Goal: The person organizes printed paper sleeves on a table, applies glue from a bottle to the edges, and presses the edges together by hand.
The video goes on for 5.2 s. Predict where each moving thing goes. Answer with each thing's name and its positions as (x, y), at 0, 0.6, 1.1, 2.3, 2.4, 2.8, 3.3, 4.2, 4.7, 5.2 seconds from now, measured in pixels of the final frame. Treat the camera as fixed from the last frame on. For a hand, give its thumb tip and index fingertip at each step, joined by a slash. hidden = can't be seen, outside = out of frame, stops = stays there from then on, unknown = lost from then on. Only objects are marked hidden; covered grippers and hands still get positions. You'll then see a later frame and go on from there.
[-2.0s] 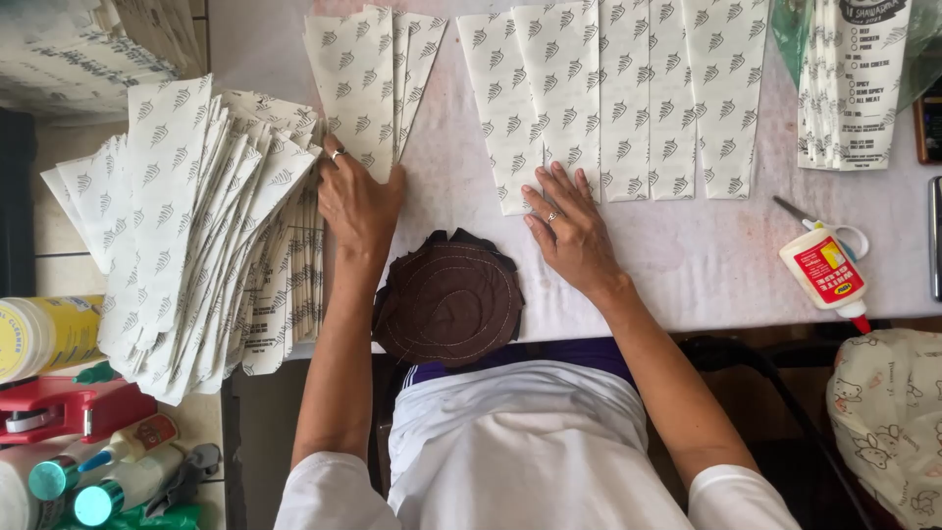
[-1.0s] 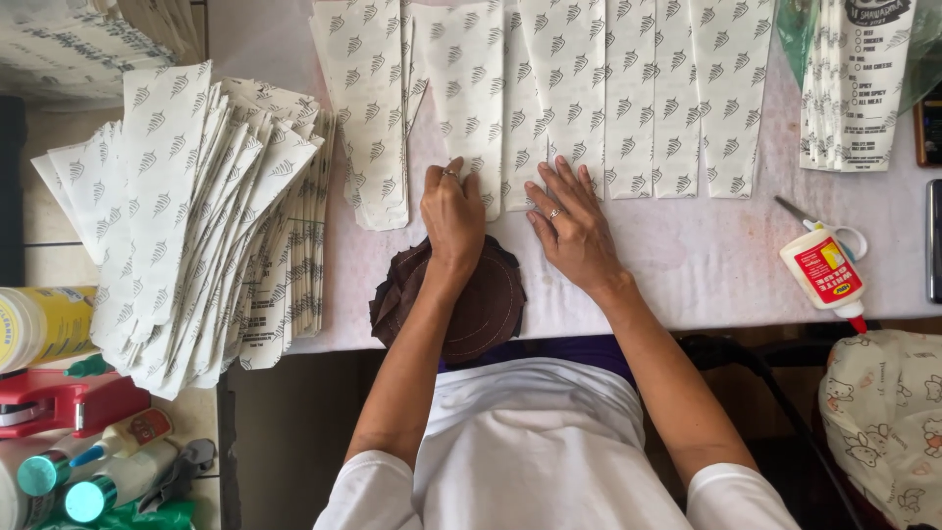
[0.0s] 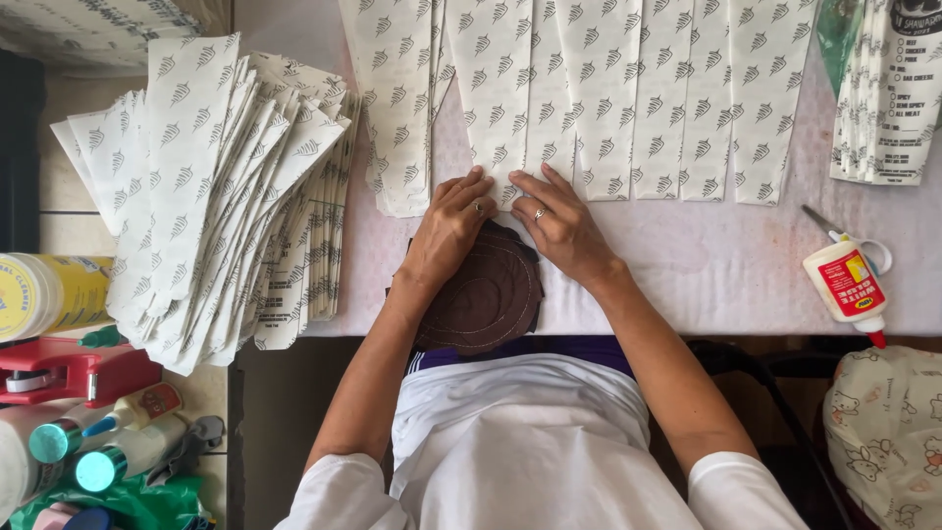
white printed paper sleeve: hidden hidden hidden (392, 131) (351, 127) stops
small bunch of printed paper sleeves: (396, 100) (396, 100) (398, 74) (409, 74) (406, 70) (233, 100) (186, 154) (188, 151) (195, 165) (195, 165)
left hand: (500, 210)/(493, 206) (488, 196)/(491, 190) (436, 159)/(389, 147) (403, 157)/(388, 155) (398, 154)/(388, 146) (202, 169)/(208, 163) (180, 242)/(150, 279) (145, 195)/(146, 278) (217, 212)/(197, 204) (450, 212)/(449, 201)
right hand: (513, 211)/(516, 207) (516, 202)/(518, 199) (518, 203)/(513, 194) (483, 206)/(449, 205) (481, 205)/(447, 207) (497, 214)/(433, 202) (484, 198)/(420, 189) (458, 281)/(447, 247) (467, 233)/(460, 221) (465, 209)/(462, 199)

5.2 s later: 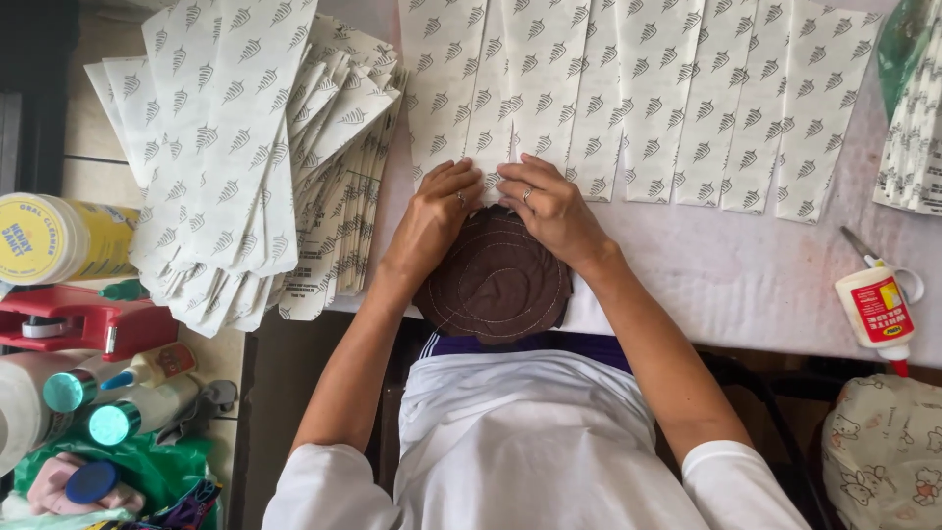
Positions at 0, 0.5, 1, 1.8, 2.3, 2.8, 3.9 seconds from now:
white glue bottle with red cap: (876, 311) (876, 311) (876, 311) (876, 311) (876, 311) (876, 311) outside
white printed paper sleeve: (440, 87) (440, 87) (440, 87) (419, 81) (427, 80) (443, 74) (451, 77)
left hand: (485, 199)/(484, 187) (483, 192)/(477, 192) (474, 190)/(481, 188) (434, 198)/(434, 192) (434, 187)/(431, 186) (419, 190)/(436, 178) (786, 189)/(777, 191)
right hand: (499, 197)/(498, 187) (499, 193)/(504, 193) (497, 192)/(499, 189) (448, 202)/(449, 195) (446, 191)/(450, 187) (457, 188)/(449, 183) (922, 274)/outside

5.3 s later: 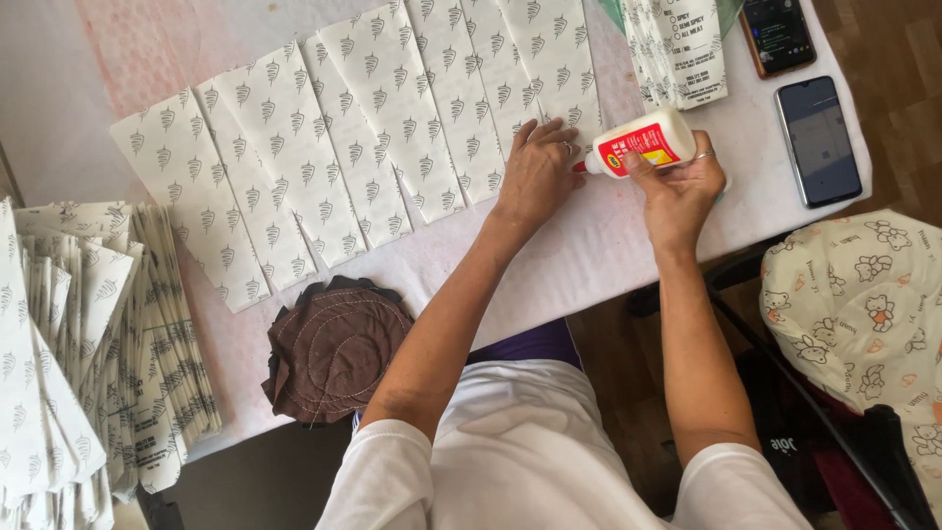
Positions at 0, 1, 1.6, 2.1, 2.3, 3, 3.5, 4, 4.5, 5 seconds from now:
white glue bottle with red cap: (639, 146) (669, 146) (648, 146) (576, 159) (617, 149) (634, 147) (552, 158) (553, 154) (561, 157) (549, 161)
left hand: (581, 178)/(578, 148) (558, 150)/(574, 144) (526, 169)/(526, 164) (536, 194)/(532, 163) (532, 179)/(530, 159) (511, 157)/(524, 154) (486, 196)/(483, 181) (487, 196)/(480, 169) (488, 195)/(481, 169) (472, 179)/(481, 168)
right hand: (621, 156)/(660, 141) (655, 149)/(698, 139) (638, 149)/(680, 138) (568, 172)/(600, 153) (607, 155)/(645, 140) (627, 151)/(667, 135) (549, 166)/(577, 144) (551, 164)/(582, 143) (561, 165)/(594, 146) (546, 169)/(577, 150)

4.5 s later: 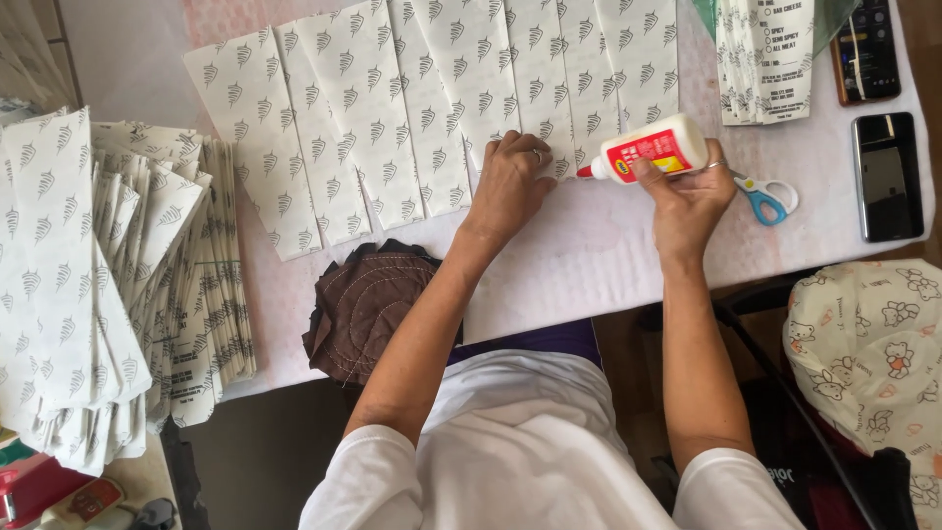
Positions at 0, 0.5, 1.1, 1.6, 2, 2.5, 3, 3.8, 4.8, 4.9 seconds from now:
white glue bottle with red cap: (645, 153) (629, 156) (580, 159) (597, 159) (553, 166) (562, 160) (509, 175) (484, 178) (424, 194) (441, 190)
left hand: (550, 184)/(548, 156) (536, 165)/(547, 155) (500, 199)/(499, 171) (505, 195)/(501, 168) (496, 176)/(502, 164) (446, 183)/(448, 183) (455, 226)/(443, 201) (437, 198)/(443, 192) (406, 238)/(391, 215) (403, 232)/(391, 212)
right hand: (633, 163)/(672, 149) (615, 165)/(652, 151) (569, 175)/(600, 152) (587, 170)/(619, 151) (543, 182)/(573, 159) (552, 172)/(582, 149) (500, 191)/(525, 166) (474, 195)/(500, 170) (418, 209)/(441, 185) (435, 208)/(461, 182)

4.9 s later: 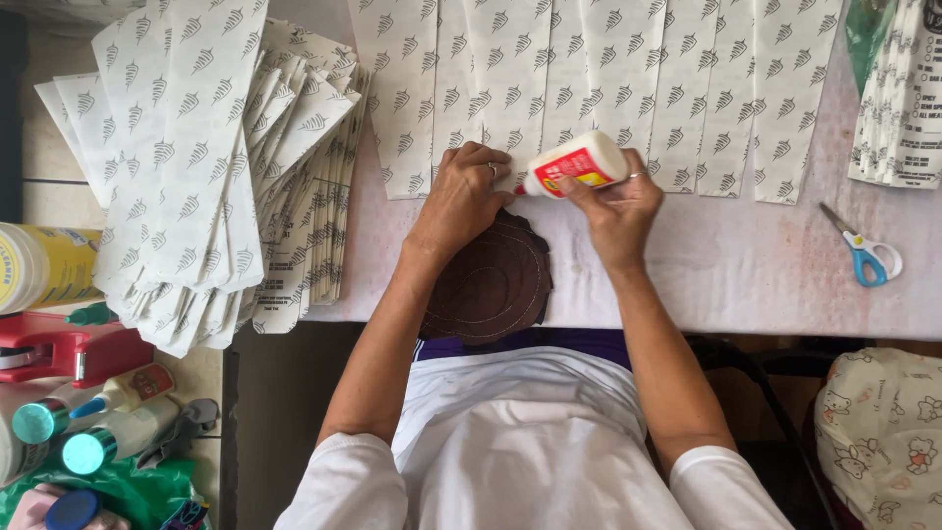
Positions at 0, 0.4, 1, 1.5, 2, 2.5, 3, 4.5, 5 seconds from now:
white glue bottle with red cap: (570, 168) (562, 169) (570, 164) (464, 167) (497, 166) (533, 165) (419, 169) (797, 224) (941, 268)
left hand: (510, 202)/(504, 179) (503, 181)/(507, 179) (446, 172)/(448, 172) (458, 211)/(452, 182) (453, 191)/(450, 176) (405, 170)/(417, 168) (404, 205)/(398, 181) (454, 165)/(464, 151) (751, 199)/(766, 184)
right hand: (558, 184)/(591, 165) (553, 183)/(584, 166) (563, 174)/(597, 155) (475, 177)/(499, 157) (503, 178)/(530, 155) (541, 174)/(570, 155) (439, 176)/(463, 153) (787, 220)/(823, 210) (867, 225)/(874, 216)

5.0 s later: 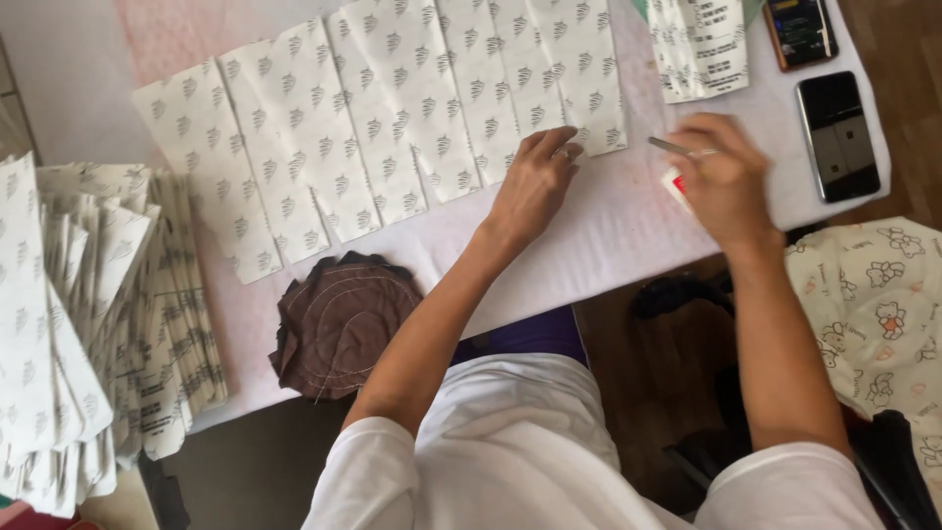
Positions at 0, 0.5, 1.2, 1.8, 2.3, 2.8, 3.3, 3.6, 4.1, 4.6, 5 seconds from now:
left hand: (570, 165)/(574, 148) (579, 160)/(576, 157) (552, 149)/(557, 156) (576, 150)/(561, 144) (533, 164)/(539, 149) (515, 179)/(512, 174) (515, 173)/(507, 173) (512, 170)/(507, 171) (495, 167)/(500, 184) (489, 172)/(509, 152) (482, 181)/(508, 157)
right hand: (669, 155)/(669, 146) (606, 150)/(607, 151) (587, 143)/(597, 143) (588, 151)/(590, 124) (575, 144)/(575, 120) (542, 164)/(538, 160) (539, 163)/(538, 163) (540, 158)/(537, 163) (539, 155)/(543, 158) (540, 152)/(542, 145) (540, 153)/(539, 145)

